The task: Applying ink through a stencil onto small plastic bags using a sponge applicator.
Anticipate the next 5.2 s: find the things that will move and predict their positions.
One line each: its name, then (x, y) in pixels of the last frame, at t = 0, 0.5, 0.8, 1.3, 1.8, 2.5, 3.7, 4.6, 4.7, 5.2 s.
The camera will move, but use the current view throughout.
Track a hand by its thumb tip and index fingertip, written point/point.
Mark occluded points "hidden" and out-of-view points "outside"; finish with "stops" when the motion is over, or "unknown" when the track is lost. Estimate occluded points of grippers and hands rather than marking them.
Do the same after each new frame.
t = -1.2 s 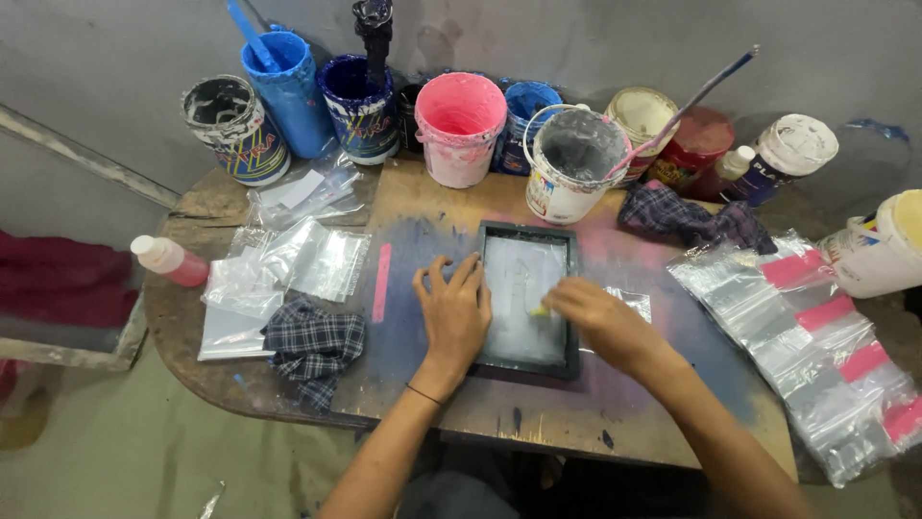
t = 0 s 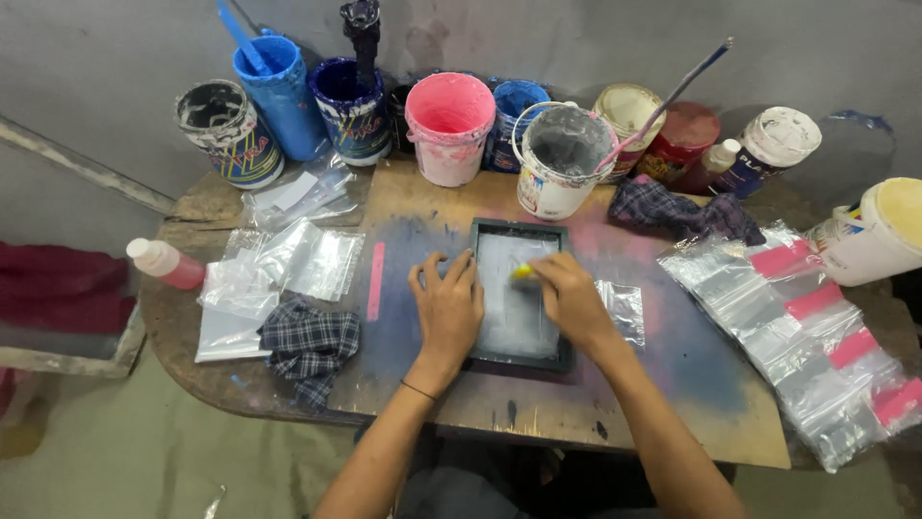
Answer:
small yellow applicator: (523, 271) (509, 295) (513, 343) (514, 300) (523, 254) (535, 328) (514, 233) (516, 307) (515, 288) (527, 331)
right hand: (541, 275)/(527, 269) (532, 301)/(515, 295) (538, 343)/(515, 342) (535, 314)/(514, 307) (541, 255)/(527, 254) (557, 347)/(536, 330) (527, 238)/(520, 234) (539, 316)/(522, 307) (532, 301)/(518, 288) (538, 347)/(529, 341)

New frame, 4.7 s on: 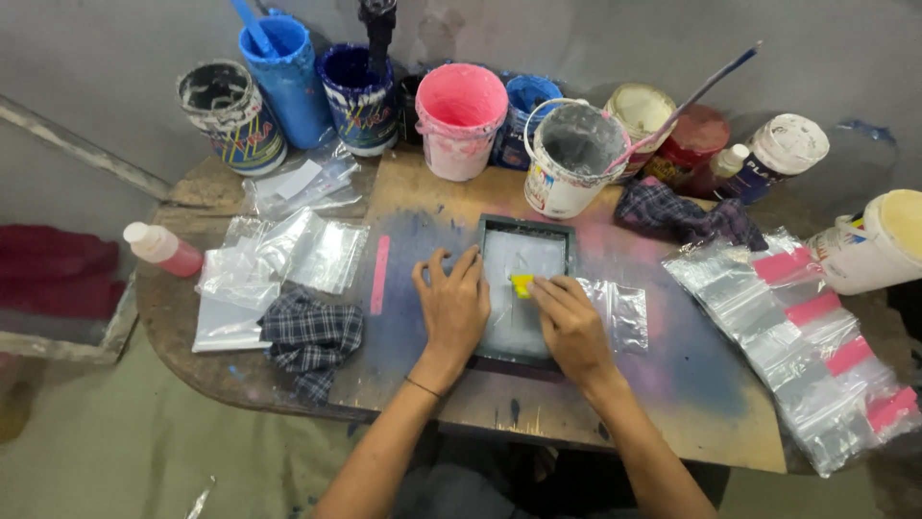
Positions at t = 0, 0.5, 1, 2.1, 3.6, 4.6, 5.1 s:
small yellow applicator: (523, 285) (533, 329) (506, 232) (517, 267) (527, 334) (508, 308) (524, 247)
right hand: (540, 299)/(526, 286) (544, 346)/(535, 339) (519, 237)/(512, 231) (534, 280)/(523, 271) (556, 340)/(534, 330) (533, 311)/(514, 308) (544, 242)/(528, 239)

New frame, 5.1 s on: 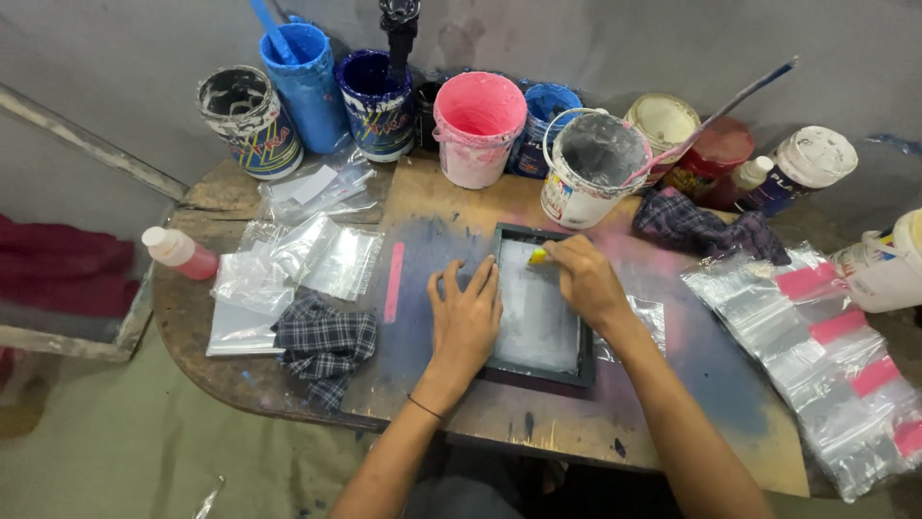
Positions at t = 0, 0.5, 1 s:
small yellow applicator: (537, 257) (530, 314) (545, 274)
right hand: (559, 252)/(543, 249) (558, 320)/(537, 312) (563, 275)/(550, 265)

